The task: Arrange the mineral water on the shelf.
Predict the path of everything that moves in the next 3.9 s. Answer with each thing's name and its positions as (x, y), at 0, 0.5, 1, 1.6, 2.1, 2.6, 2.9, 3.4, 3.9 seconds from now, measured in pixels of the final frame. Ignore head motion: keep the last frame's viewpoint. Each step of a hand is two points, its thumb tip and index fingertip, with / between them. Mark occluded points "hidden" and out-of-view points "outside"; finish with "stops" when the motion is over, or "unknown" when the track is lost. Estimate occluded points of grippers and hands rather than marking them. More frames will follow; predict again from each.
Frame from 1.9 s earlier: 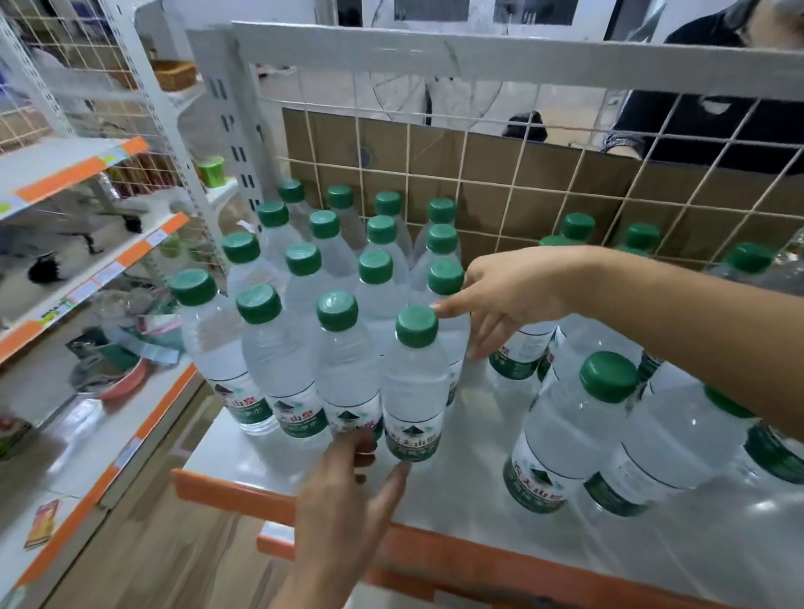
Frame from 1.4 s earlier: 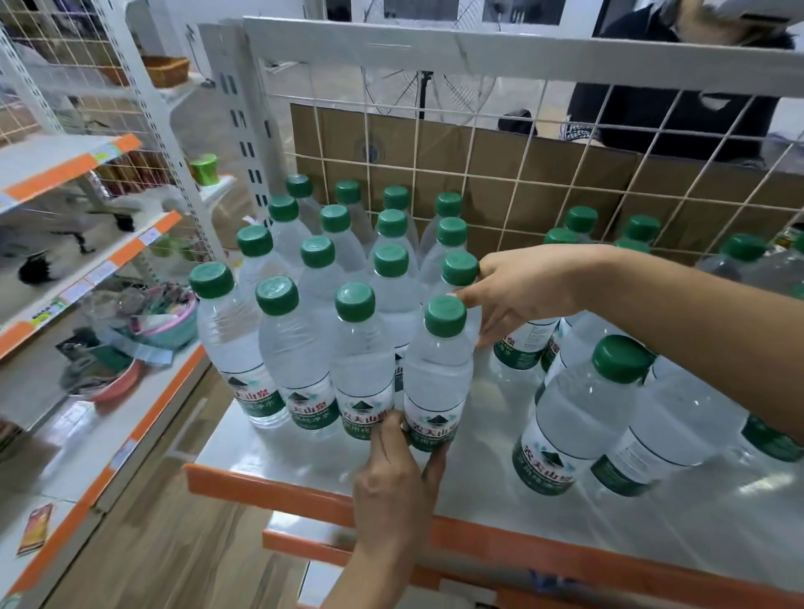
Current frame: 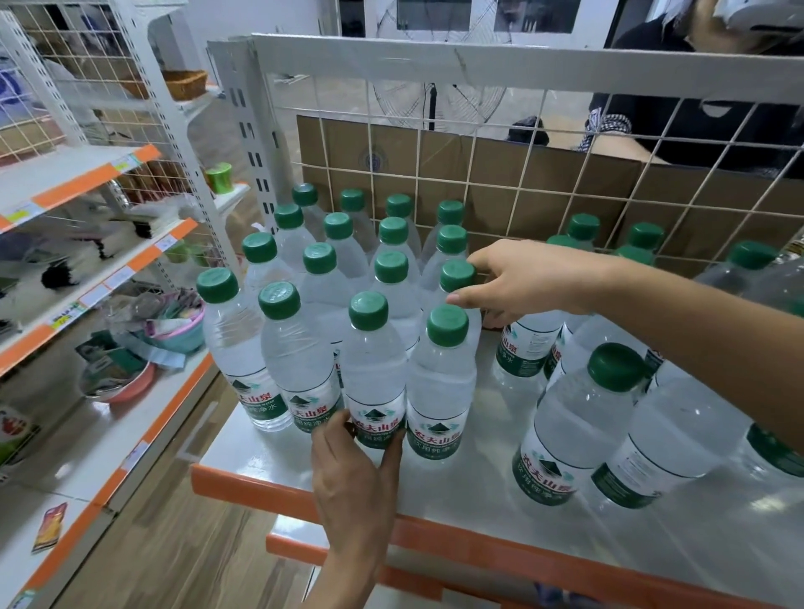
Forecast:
green-capped water bottle: (531, 324) (531, 324) (535, 306) (499, 275) (504, 248) stops
green-capped water bottle: (574, 427) (574, 427) (574, 427) (564, 400) (547, 360) (511, 305) (508, 301) (519, 285) (519, 285)
green-capped water bottle: (590, 345) (590, 345) (590, 345) (590, 345) (590, 345) (590, 345) (590, 345) (595, 367) (520, 351)
left hand: (403, 434)/(352, 411) (416, 432)/(408, 426) (565, 474)/(540, 393) (574, 457)/(542, 395) (547, 410)/(512, 364) (536, 411)/(484, 361) (535, 412)/(489, 361) (577, 436)/(553, 385) (532, 451)/(515, 403)
right hand: (440, 298)/(458, 298) (490, 280)/(488, 265) (544, 275)/(528, 258) (523, 225)/(485, 235) (553, 355)/(528, 311) (515, 276)/(491, 254) (517, 258)/(507, 225) (602, 353)/(578, 317) (508, 313)/(522, 293)

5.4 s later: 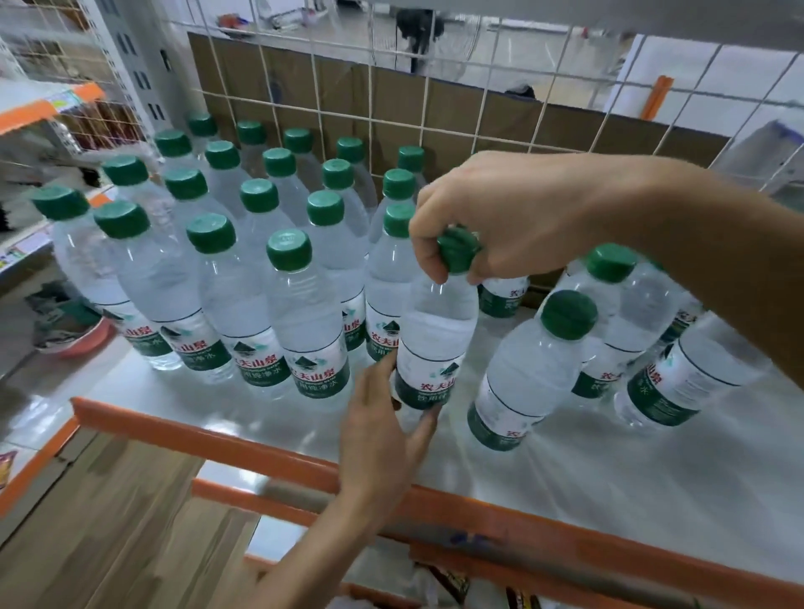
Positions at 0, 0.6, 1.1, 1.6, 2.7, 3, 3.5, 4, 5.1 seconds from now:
green-capped water bottle: (436, 326) (379, 333) stops
green-capped water bottle: (462, 228) (462, 228) (462, 228) (462, 228) (462, 228) (476, 225) (488, 189) stops
green-capped water bottle: (505, 283) (505, 283) (505, 283) (505, 283) (505, 283) (505, 283) (522, 247) (480, 263) (463, 264)
green-capped water bottle: (528, 374) (528, 374) (528, 374) (528, 374) (520, 378) (522, 375) (507, 348) (505, 350) (502, 340)
left hand: (437, 402)/(402, 352) (369, 410)/(360, 398) (430, 417)/(428, 395) (461, 369)/(475, 332) (520, 442)/(502, 371) (519, 441)/(507, 371) (507, 411)/(490, 344) (509, 416)/(487, 347) (503, 406)/(478, 338)
right hand: (467, 281)/(433, 288) (383, 301)/(356, 288) (446, 255)/(418, 207) (497, 178)/(486, 133) (487, 183)/(480, 124) (469, 186)/(473, 168) (507, 208)/(525, 175) (477, 217)/(492, 203) (440, 208)/(477, 205)

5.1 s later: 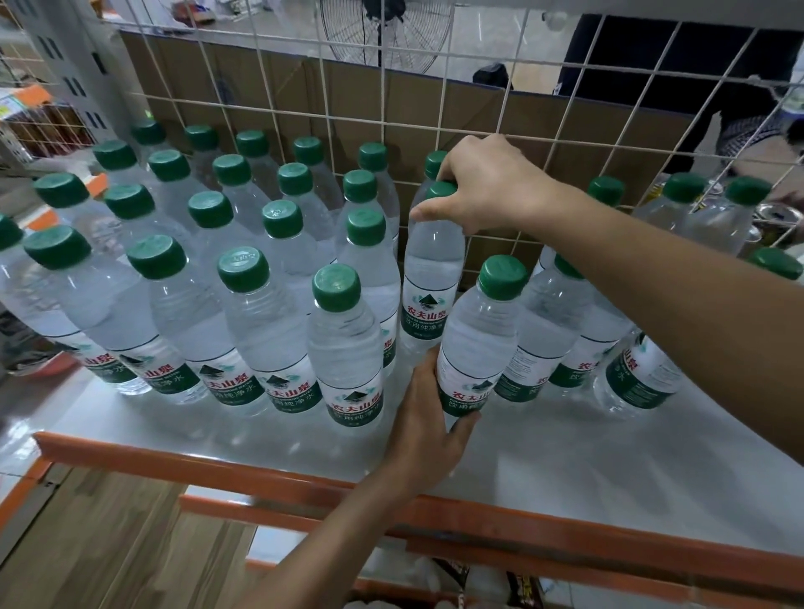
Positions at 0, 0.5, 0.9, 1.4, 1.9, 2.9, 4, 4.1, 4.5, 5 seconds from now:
green-capped water bottle: (431, 266) (449, 246) stops
green-capped water bottle: (477, 339) (438, 323) (428, 310) (427, 303) stops
green-capped water bottle: (540, 329) (540, 329) (540, 329) (540, 329) (478, 389) (419, 366) stops
green-capped water bottle: (584, 224) (584, 224) (584, 224) (584, 224) (584, 224) (584, 224) (508, 235) (494, 237) (489, 232) (493, 215)
green-capped water bottle: (590, 333) (590, 333) (590, 333) (590, 333) (590, 333) (590, 333) (590, 333) (590, 333) (590, 333) (576, 294)
left hand: (483, 404)/(453, 338) (449, 411)/(396, 349) (451, 424)/(398, 363) (462, 430)/(412, 366) (450, 463)/(436, 455) (467, 450)/(468, 447) (503, 338)/(475, 284) (498, 335)/(471, 273) (496, 348)/(479, 299) (529, 385)/(512, 337)
right hand: (403, 209)/(442, 202) (424, 294)/(427, 258) (404, 270)/(419, 234) (496, 277)/(510, 222) (464, 322)/(435, 292) (367, 283)/(410, 253) (514, 198)/(502, 183) (503, 196)/(493, 183) (521, 179)/(503, 154) (563, 269)/(560, 246)

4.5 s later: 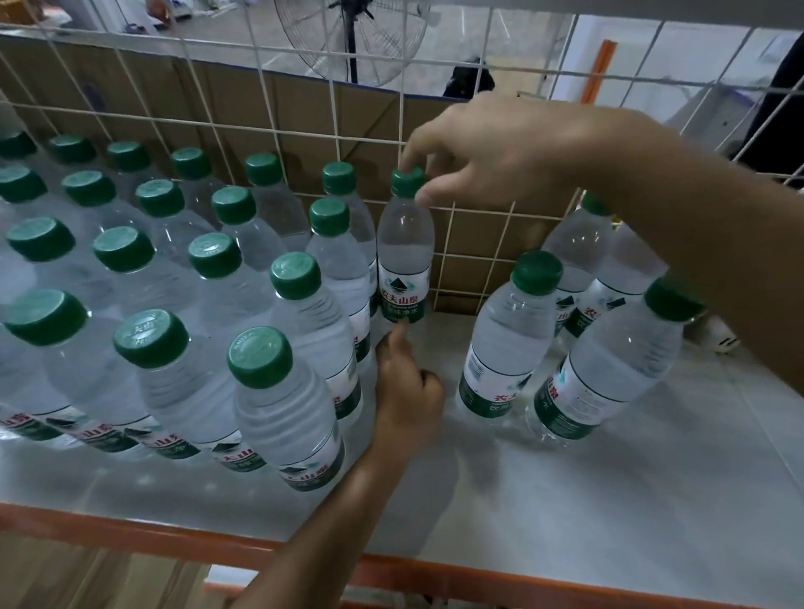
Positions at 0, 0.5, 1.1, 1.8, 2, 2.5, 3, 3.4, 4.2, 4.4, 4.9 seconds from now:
green-capped water bottle: (404, 249) (415, 231) stops
green-capped water bottle: (506, 337) (467, 325) (405, 290) (408, 266) stops
green-capped water bottle: (609, 362) (609, 362) (609, 362) (609, 362) (606, 359) (474, 341) (406, 339) (408, 339) (415, 335) stops
green-capped water bottle: (568, 261) (568, 261) (568, 261) (568, 261) (568, 261) (568, 261) (568, 261) (568, 261) (586, 280) (593, 356) (398, 467)
left hand: (419, 374)/(404, 319) (447, 417)/(431, 364) (423, 396)/(374, 341) (567, 444)/(537, 360) (576, 447)/(569, 367) (454, 429)/(434, 393) (408, 439)/(377, 387) (414, 430)/(412, 416) (559, 348)/(527, 317) (555, 414)/(524, 365) (407, 525)/(371, 443)
right hand: (408, 196)/(397, 166) (455, 298)/(457, 271) (382, 240)/(412, 216) (714, 364)/(736, 326) (584, 417)/(618, 369) (439, 413)/(469, 365) (386, 406)/(422, 342) (409, 399)/(436, 343) (552, 350)/(580, 317) (530, 407)/(548, 345) (381, 494)/(398, 421)

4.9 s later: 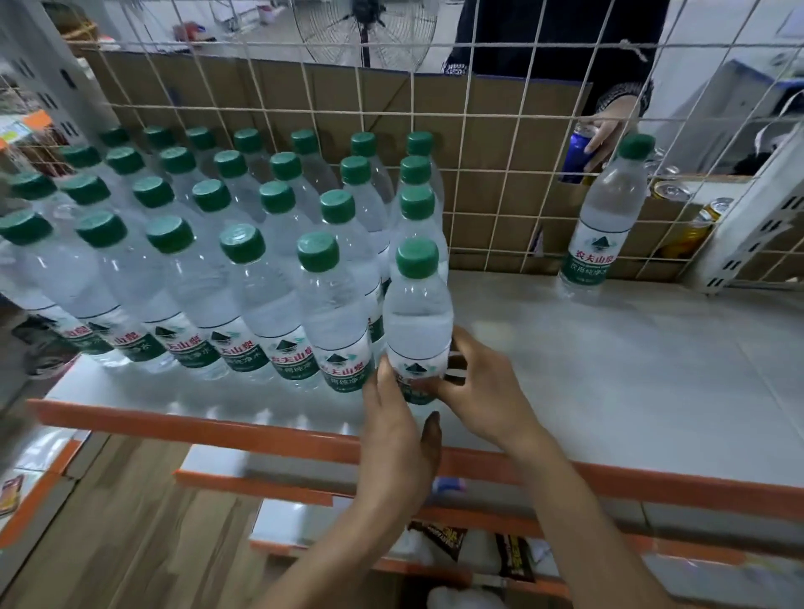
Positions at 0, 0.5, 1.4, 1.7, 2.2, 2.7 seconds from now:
green-capped water bottle: (417, 324) (400, 311) stops
green-capped water bottle: (604, 213) (604, 213) (610, 213) (535, 222) (474, 211) (469, 212)
left hand: (427, 411)/(396, 345) (419, 418)/(400, 367) (569, 304)/(553, 257) (522, 306)/(504, 269) (484, 333)/(481, 297) (367, 399)/(344, 401)
right hand: (405, 378)/(417, 328) (387, 366)/(419, 318) (566, 277)/(597, 258) (509, 288)/(529, 256) (457, 273)/(481, 250) (398, 382)/(422, 329)

